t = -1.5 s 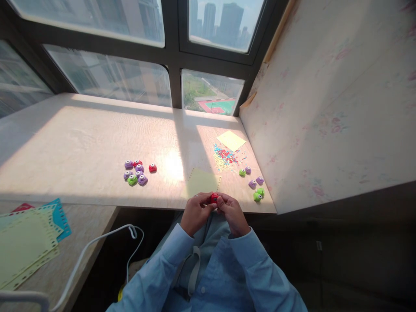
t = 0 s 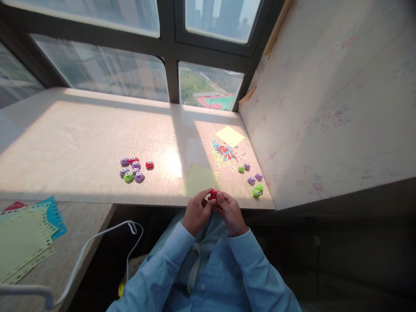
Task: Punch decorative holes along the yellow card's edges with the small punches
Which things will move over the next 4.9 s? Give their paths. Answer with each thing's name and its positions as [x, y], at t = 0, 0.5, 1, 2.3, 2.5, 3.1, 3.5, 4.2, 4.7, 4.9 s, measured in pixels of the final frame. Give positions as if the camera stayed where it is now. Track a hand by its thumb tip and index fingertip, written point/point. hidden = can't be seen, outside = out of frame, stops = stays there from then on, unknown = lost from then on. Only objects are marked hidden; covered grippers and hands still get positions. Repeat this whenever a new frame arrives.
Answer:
small red craft punch: [213, 194] [187, 182] [185, 184] [182, 186] [182, 183] [178, 173] [183, 177] [187, 180] stops
yellow card with punched edges: [201, 180] [201, 180] [202, 183] [206, 183] [208, 186] [214, 182] [213, 183] [212, 183] stops
left hand: [213, 200]/[214, 190] [189, 186]/[185, 177] [184, 188]/[185, 181] [182, 188]/[181, 182] [184, 187]/[180, 180] [180, 166]/[180, 167] [190, 177]/[187, 170] [188, 184]/[192, 183] [187, 183]/[191, 179] [187, 183]/[191, 178]
right hand: [218, 193]/[212, 193] [225, 188]/[227, 185] [223, 184]/[224, 182] [215, 183]/[217, 182] [220, 184]/[220, 181] [224, 179]/[223, 178] [223, 180]/[223, 179] stops

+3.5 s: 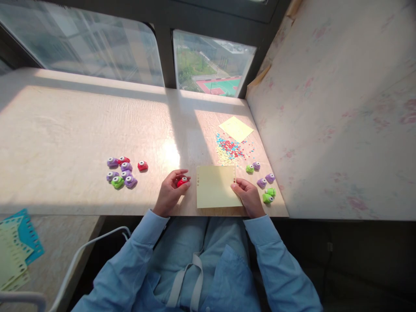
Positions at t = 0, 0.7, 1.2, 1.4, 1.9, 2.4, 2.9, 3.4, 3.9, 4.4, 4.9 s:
small red craft punch: [183, 181] [187, 184] [190, 187] stops
yellow card with punched edges: [218, 186] [216, 186] [215, 187] [214, 186] [215, 187] [215, 186] [211, 186] [210, 186] stops
left hand: [191, 183]/[187, 172] [188, 190]/[194, 188] [187, 188]/[192, 182] [187, 188]/[192, 181] [188, 188]/[192, 181] [188, 188]/[192, 181] [192, 186]/[193, 181] [192, 182]/[194, 181] [190, 189]/[192, 187] stops
right hand: [230, 184]/[229, 181] [230, 184]/[228, 181] [227, 184]/[225, 181] [228, 183]/[225, 180] [228, 185]/[225, 181] [228, 184]/[225, 180] [227, 182]/[225, 178] [209, 192]/[208, 180] stops

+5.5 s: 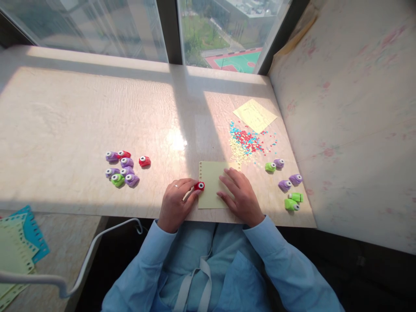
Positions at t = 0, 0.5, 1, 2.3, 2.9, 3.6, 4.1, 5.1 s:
small red craft punch: [200, 186] [200, 186] [200, 186] [200, 188] [200, 186] [200, 185] [198, 186] [187, 179]
left hand: [199, 189]/[200, 184] [199, 189]/[200, 184] [201, 191]/[198, 180] [209, 179]/[187, 189] [208, 180]/[194, 181] [206, 179]/[194, 182] [208, 176]/[193, 186] [188, 169]/[189, 177]
right hand: [219, 193]/[219, 178] [217, 193]/[217, 180] [239, 181]/[235, 171] [247, 178]/[238, 179] [244, 179]/[236, 181] [233, 182]/[229, 176] [219, 185]/[220, 174] [219, 186]/[221, 174]

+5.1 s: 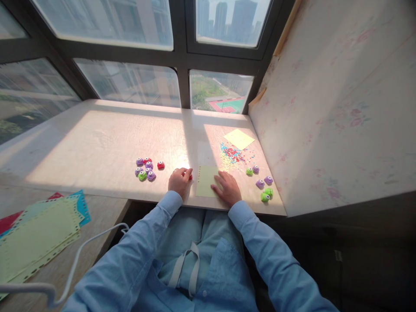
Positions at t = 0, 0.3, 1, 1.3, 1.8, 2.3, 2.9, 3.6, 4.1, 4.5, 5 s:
small red craft punch: [189, 177] [185, 178] [151, 181] stops
left hand: [190, 169]/[190, 177] [187, 179]/[187, 177] [152, 183]/[150, 180] [164, 186]/[164, 181] [200, 186]/[194, 181] [201, 181]/[202, 181] [207, 179]/[206, 183] [207, 181]/[206, 186] stops
right hand: [212, 185]/[214, 177] [213, 185]/[213, 178] [214, 185]/[214, 178] [214, 186]/[214, 178] [214, 186]/[215, 178] [214, 185]/[214, 178] [215, 185]/[212, 183] [209, 187]/[206, 189] stops

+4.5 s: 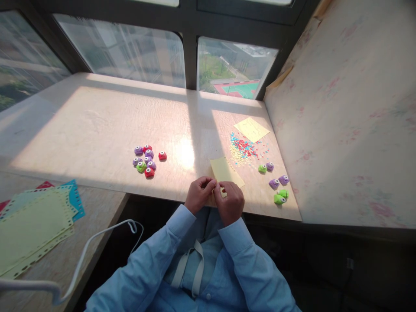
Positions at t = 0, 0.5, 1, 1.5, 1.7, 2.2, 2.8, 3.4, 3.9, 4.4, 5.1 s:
yellow card with punched edges: [226, 178] [227, 177] [227, 176] [222, 176] [219, 176] [219, 176] [216, 177] stops
small green craft punch: [279, 200] [279, 200] [279, 200] [279, 200] [279, 200] [279, 200] [279, 200] [279, 200] [269, 195] [257, 192] [242, 188]
left hand: [217, 181]/[216, 184] [217, 180]/[216, 184] [204, 170]/[204, 172] [181, 160]/[182, 161] [180, 174]/[182, 170] [196, 167]/[197, 162] [191, 170]/[193, 168] [221, 189]/[220, 173] [216, 190]/[218, 176] [235, 197]/[235, 180] [234, 196]/[232, 180]
right hand: [219, 184]/[217, 188] [220, 185]/[217, 188] [224, 184]/[219, 187] [220, 183]/[216, 184] [227, 183]/[224, 178] [223, 191]/[221, 185] [223, 194]/[220, 185] [277, 190]/[278, 183] [268, 196]/[266, 191] [252, 193]/[254, 186] [239, 189]/[239, 183]

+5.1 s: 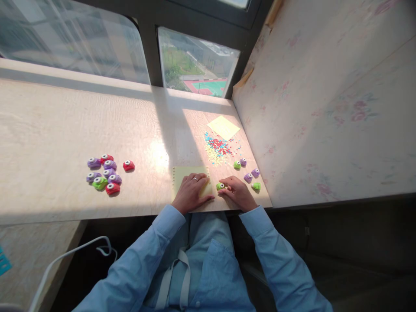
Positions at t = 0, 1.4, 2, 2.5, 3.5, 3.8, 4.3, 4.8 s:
small green craft punch: [221, 187] [210, 185] [209, 187] [209, 187] [209, 185] [209, 185] [207, 184] [208, 187]
left hand: [214, 197]/[211, 182] [208, 192]/[210, 177] [202, 191]/[209, 178] [199, 191]/[209, 178] [200, 190]/[208, 178] [202, 189]/[208, 178] [203, 189]/[208, 178] [199, 188]/[206, 180]
right hand: [218, 190]/[218, 183] [210, 188]/[210, 183] [214, 189]/[211, 183] [216, 191]/[211, 185] [216, 190]/[210, 184] [215, 190]/[211, 185] [210, 180]/[219, 185] [211, 185]/[218, 185]

